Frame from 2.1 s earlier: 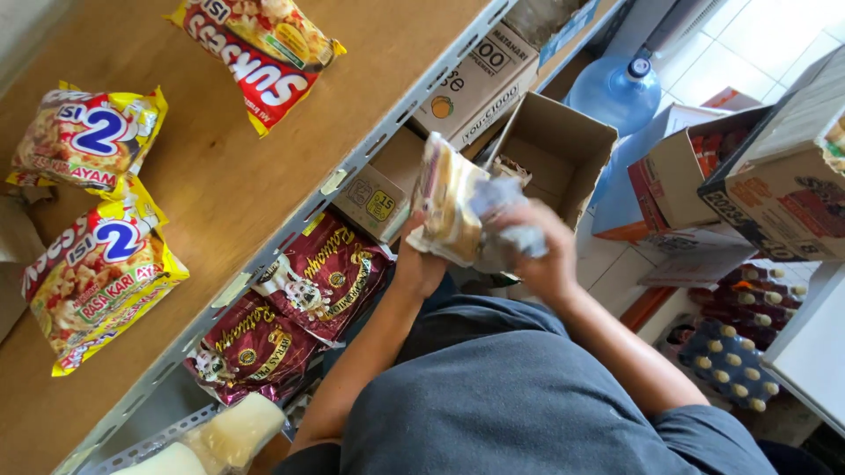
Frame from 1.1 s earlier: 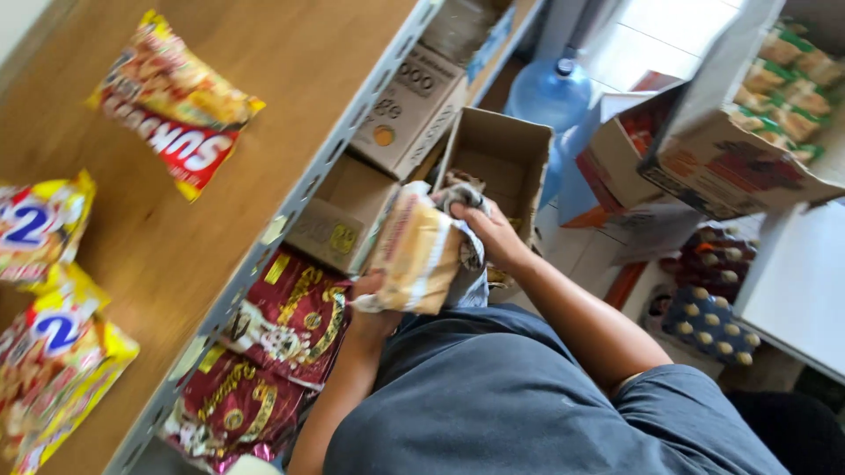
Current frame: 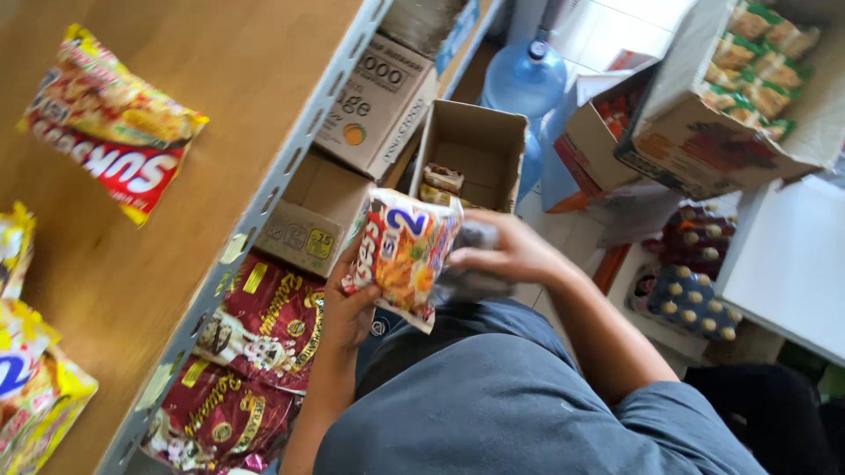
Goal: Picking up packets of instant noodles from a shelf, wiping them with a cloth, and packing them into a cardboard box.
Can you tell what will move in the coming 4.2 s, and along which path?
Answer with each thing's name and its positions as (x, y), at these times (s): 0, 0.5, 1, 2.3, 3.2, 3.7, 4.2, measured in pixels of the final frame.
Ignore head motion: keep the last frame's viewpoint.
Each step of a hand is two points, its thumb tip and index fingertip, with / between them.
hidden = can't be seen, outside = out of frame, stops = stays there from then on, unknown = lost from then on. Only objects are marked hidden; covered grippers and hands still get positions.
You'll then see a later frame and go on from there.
checkered cloth: (473, 261) (495, 183) (372, 335) (150, 319) (204, 266) (213, 266) (214, 263)
white instant noodle packet: (403, 255) (345, 340) outside outside outside hidden hidden
left hand: (380, 289)/(366, 234) (306, 390)/(294, 336) outside outside outside unknown
right hand: (457, 262)/(444, 224) (481, 124)/(476, 119) (324, 363)/(306, 365) (37, 255)/(37, 251) (88, 202)/(86, 199) (91, 194)/(91, 191) (93, 186)/(91, 183)

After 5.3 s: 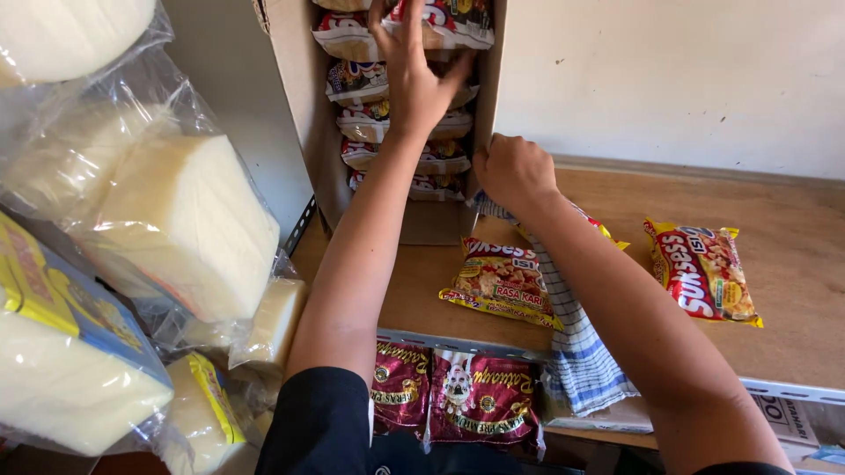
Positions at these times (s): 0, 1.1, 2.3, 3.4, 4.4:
checkered cloth: (578, 343) (578, 344) (576, 346) (566, 350) outside
left hand: (469, 44)/outside (452, 15)/outside (471, 38)/outside (461, 47)/(460, 2) (471, 368)/(491, 337)
right hand: (476, 149)/(497, 159) (476, 155)/(493, 163) (479, 160)/(494, 165) (481, 157)/(496, 158) outside/(691, 427)

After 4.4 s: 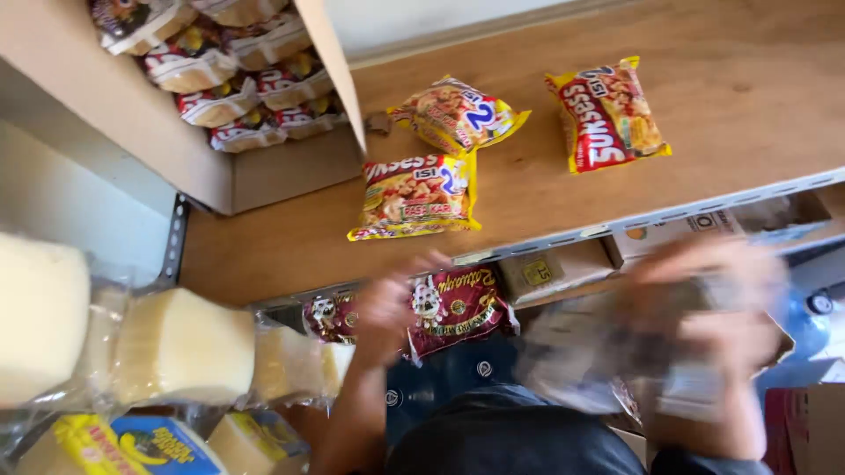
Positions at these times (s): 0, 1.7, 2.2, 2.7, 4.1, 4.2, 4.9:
checkered cloth: (634, 343) hidden (721, 138) (765, 304) (615, 344) (615, 343) (690, 383)
white instant noodle packet: hidden hidden hidden hidden (622, 299) (622, 299) (589, 324)
left hand: (420, 308)/(431, 269) (396, 299)/(402, 281) (387, 249)/(364, 220) (403, 263)/(403, 246) (574, 324)/(581, 314) (578, 326)/(584, 315) (631, 312)/(641, 308)

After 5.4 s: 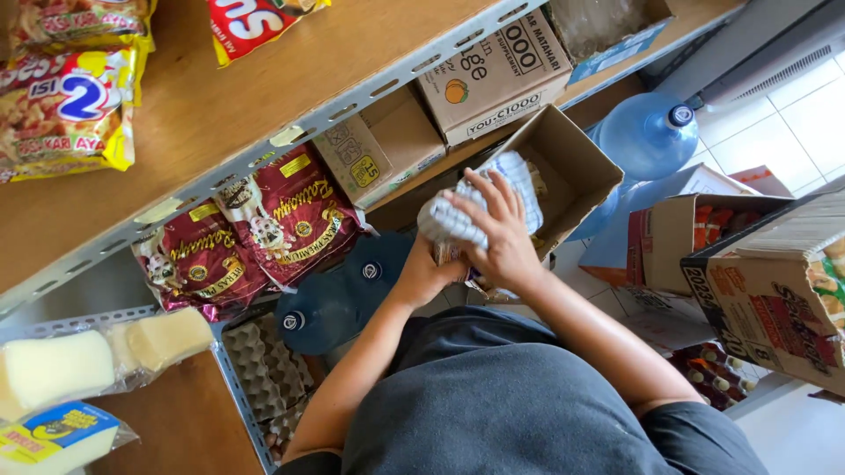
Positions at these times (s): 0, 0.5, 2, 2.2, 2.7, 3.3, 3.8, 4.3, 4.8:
checkered cloth: (486, 205) (493, 215) (471, 227) (474, 213) (464, 205) (431, 202) (403, 210) (439, 211) (345, 266)
white instant noodle packet: (456, 251) (467, 228) (386, 215) (418, 221) (423, 200) (446, 253) (422, 259) (408, 178) (235, 217)
left hand: (468, 261)/(452, 208) (460, 275)/(429, 204) (314, 222)/(343, 195) (341, 223)/(374, 208) (432, 244)/(362, 186) (445, 265)/(409, 197) (388, 243)/(417, 226) (324, 312)/(262, 259) (107, 347)/(61, 327)
right hand: (459, 241)/(449, 195) (505, 188)/(475, 198) (483, 238)/(462, 227) (481, 219)/(466, 218) (449, 243)/(443, 222) (434, 224)/(431, 194) (420, 270)/(396, 208) (416, 271)/(404, 223) (364, 268)/(346, 233)

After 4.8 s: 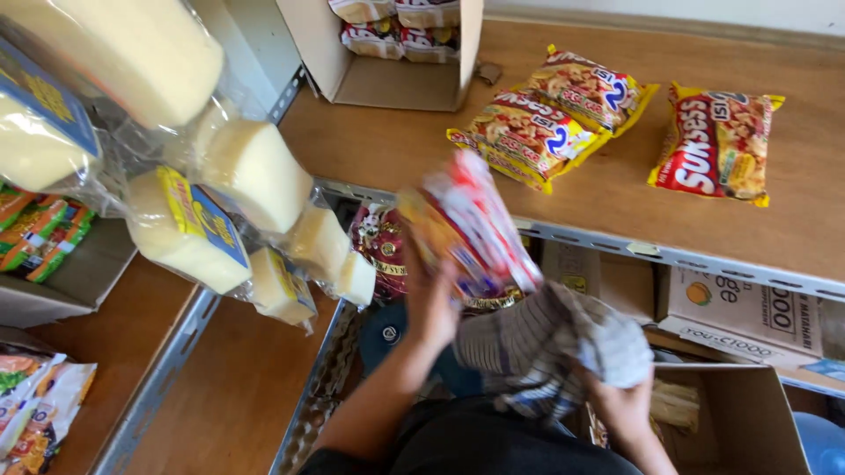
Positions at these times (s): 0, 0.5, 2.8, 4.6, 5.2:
checkered cloth: (561, 346) (611, 364) outside outside (686, 446)
white instant noodle packet: (469, 231) (382, 69) hidden hidden hidden
yellow instant noodle packet: (717, 144) (717, 144) (721, 172) hidden hidden
yellow instant noodle packet: (526, 136) (526, 136) (526, 136) (796, 216) (813, 209)
left hand: (445, 261)/(402, 217) (383, 62)/(331, 77) (692, 149)/(659, 119) (831, 256)/(826, 233) (593, 386)/(605, 367)
right hand: (574, 361)/(588, 328) (626, 363)/(654, 334) outside outside (709, 401)/(704, 411)

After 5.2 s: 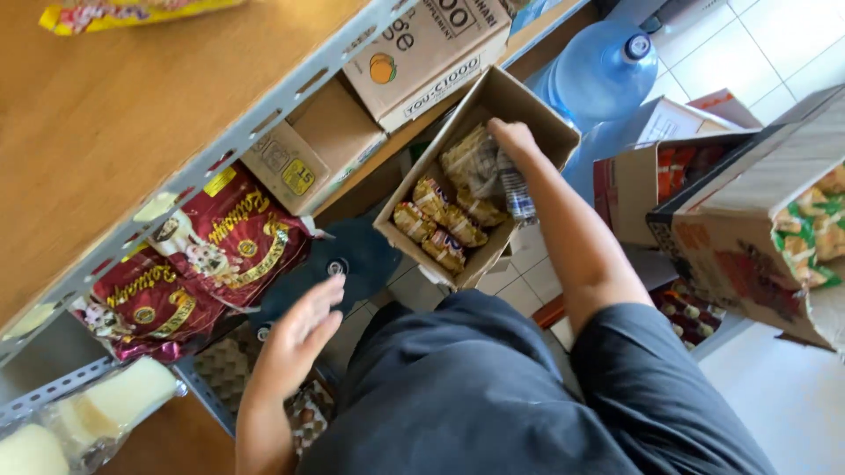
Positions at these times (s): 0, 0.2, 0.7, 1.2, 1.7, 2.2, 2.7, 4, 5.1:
checkered cloth: (508, 178) (485, 180) (473, 190) (483, 201) (470, 275) (409, 215) (452, 191) (406, 263) (448, 222)
yellow instant noodle packet: (469, 156) (469, 156) (453, 150) (459, 138) (411, 236) (387, 166) (377, 220) (328, 230) (311, 236)
left hand: (340, 322)/(340, 283) (332, 336)/(326, 303) (341, 341)/(333, 308) (388, 241)/(360, 191) (393, 234)/(403, 216) (350, 226)/(366, 211) (322, 228)/(356, 199) (314, 258)/(325, 201) (241, 234)/(320, 180)
right hand: (490, 128)/(496, 135) (476, 130)/(481, 139) (480, 143)/(487, 143) (494, 156)/(503, 151) (450, 205)/(458, 197) (377, 260)/(352, 231) (456, 156)/(451, 130) (395, 317)/(379, 306) (458, 265)/(433, 248)

